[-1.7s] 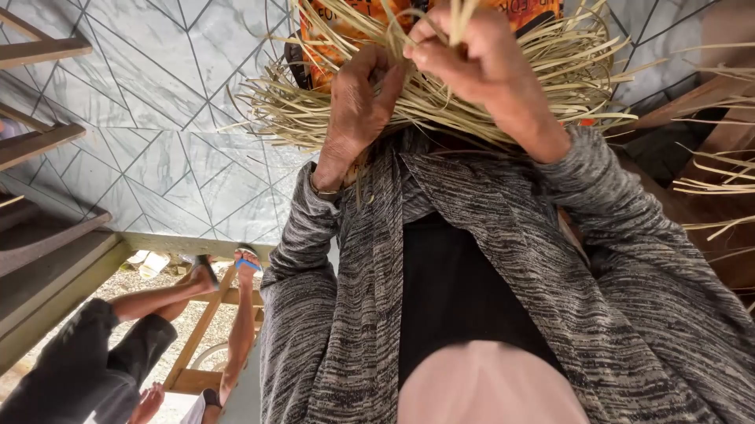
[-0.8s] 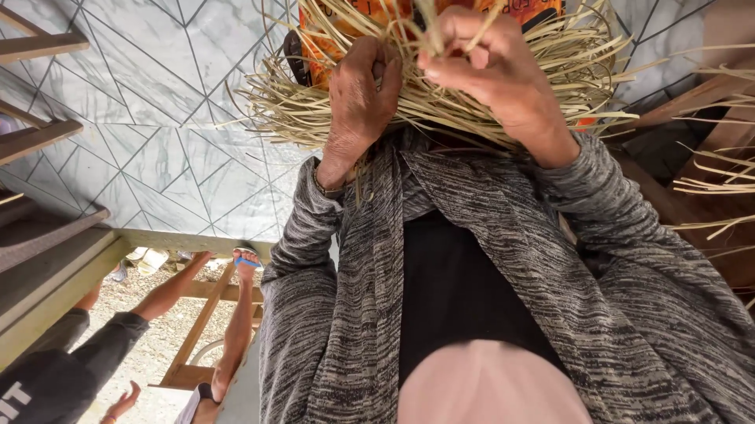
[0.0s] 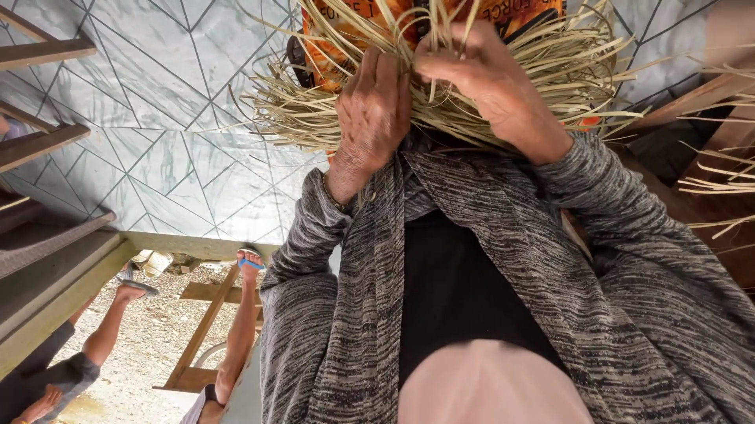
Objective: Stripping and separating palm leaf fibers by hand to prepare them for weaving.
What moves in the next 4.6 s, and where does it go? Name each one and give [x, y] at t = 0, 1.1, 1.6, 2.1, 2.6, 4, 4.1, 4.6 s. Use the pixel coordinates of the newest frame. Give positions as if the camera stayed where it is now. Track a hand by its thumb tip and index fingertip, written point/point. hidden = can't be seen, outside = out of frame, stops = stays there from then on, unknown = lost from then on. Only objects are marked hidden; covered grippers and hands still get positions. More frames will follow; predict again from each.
bundle of dried palm leaf strips: [419, 85] [420, 87] [428, 80] [437, 78] [433, 80] [420, 74] stops
left hand: [398, 66]/[396, 78] [400, 63]/[397, 77] [422, 37]/[409, 51] [420, 47]/[416, 57] [427, 41]/[423, 57] outside [434, 2]/outside [431, 22]/[416, 15]
right hand: [413, 68]/[415, 71] [439, 58]/[436, 61] [435, 46]/[446, 40] [435, 34]/[486, 55] [437, 30]/[449, 14] [453, 18]/[458, 18] [454, 20]/[460, 24] [443, 15]/[453, 16]

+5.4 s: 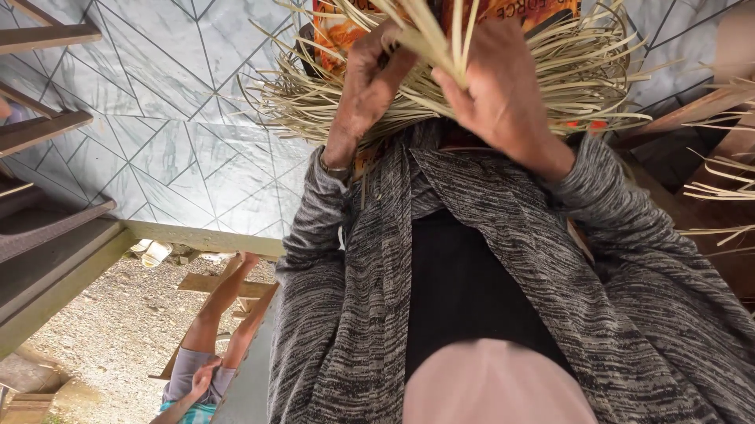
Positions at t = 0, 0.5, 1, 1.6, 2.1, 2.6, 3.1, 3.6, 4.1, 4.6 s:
left hand: [408, 54]/[418, 55] [395, 72]/[399, 76] [393, 80]/[405, 75] [408, 64]/[413, 53] [407, 60]/[412, 40] [407, 68]/[415, 77] [410, 70]/[414, 58] [415, 73]/[413, 67] [419, 55]/[424, 58] [410, 68]/[415, 71]
right hand: [430, 61]/[440, 63] [418, 108]/[414, 114] [419, 109]/[431, 97] [430, 60]/[443, 62] [426, 80]/[432, 74] [420, 77]/[431, 90] [428, 77]/[426, 81] [423, 88]/[448, 93] [436, 35]/[440, 18] [438, 79]/[462, 64]

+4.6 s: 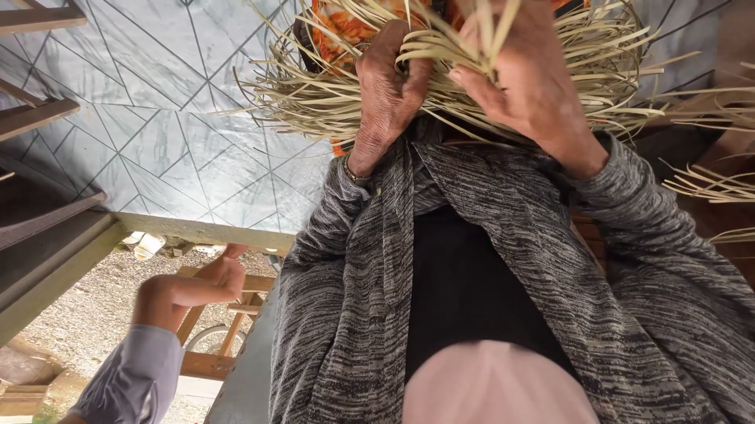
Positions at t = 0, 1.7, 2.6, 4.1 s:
left hand: [415, 57]/[420, 61] outside [419, 39]/[418, 63] [418, 44]/[430, 47]
right hand: [445, 70]/[470, 54] [445, 104]/[436, 78] [417, 71]/[439, 74] [421, 45]/[417, 39]

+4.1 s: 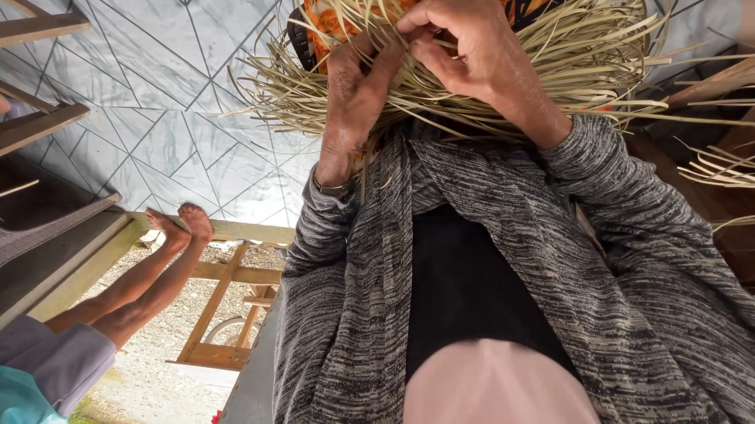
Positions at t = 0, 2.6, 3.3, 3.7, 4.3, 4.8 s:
left hand: [407, 42]/[419, 44] outside/[338, 3] [394, 57]/[392, 67] [396, 56]/[396, 60] [401, 54]/[397, 67] [400, 47]/[387, 72]
right hand: [409, 44]/[405, 37] [425, 70]/[432, 72] [416, 51]/[417, 52] [412, 36]/[419, 50] [438, 37]/[444, 47] [456, 29]/[452, 39]

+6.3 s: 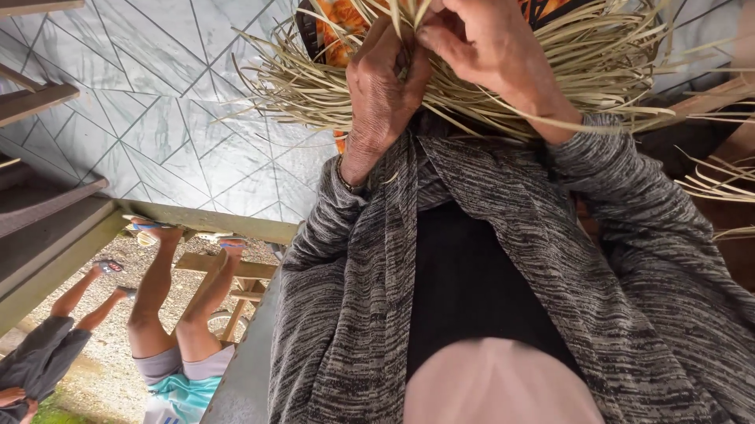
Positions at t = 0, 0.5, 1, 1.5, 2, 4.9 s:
left hand: [418, 47]/[413, 52] [425, 36]/[404, 57] [437, 47]/[426, 49] [424, 30]/[432, 35] [424, 24]/[427, 34] [7, 273]/[64, 285]
right hand: [420, 35]/[425, 27] [432, 52]/[436, 56] [438, 36]/[450, 29] [444, 50]/[456, 79] [460, 118]/[485, 117] [512, 53]/[512, 59]

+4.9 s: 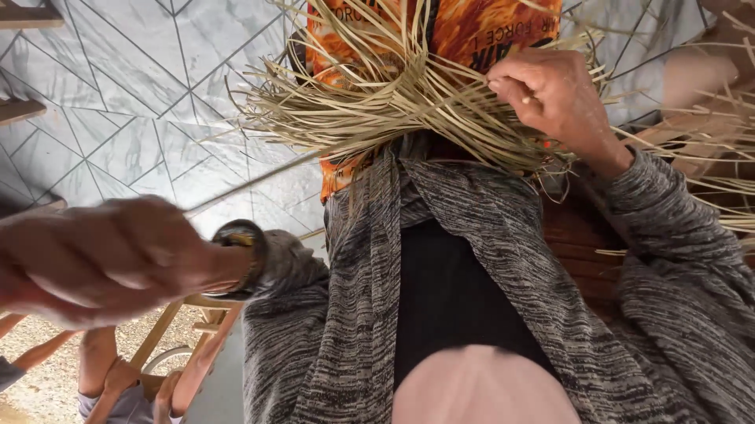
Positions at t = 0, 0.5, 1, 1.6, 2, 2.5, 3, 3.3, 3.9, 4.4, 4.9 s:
left hand: [13, 270]/[63, 285] [399, 64]/[389, 66] [380, 78]/[381, 89] [380, 75]/[382, 81] [382, 80]/[380, 85] [382, 81]/[386, 91] [390, 80]/[387, 94] [389, 81]/[393, 84] [395, 80]/[398, 83] [395, 80]/[394, 90] [406, 78]/[397, 92]
right hand: [482, 91]/[482, 96] [430, 51]/[434, 66] [430, 52]/[422, 57] [394, 69]/[392, 56] [391, 71]/[389, 62] [394, 98]/[407, 99] [411, 101]/[425, 102] [407, 82]/[419, 99] [405, 70]/[406, 58] [409, 115]/[428, 118] [421, 94]/[427, 85]

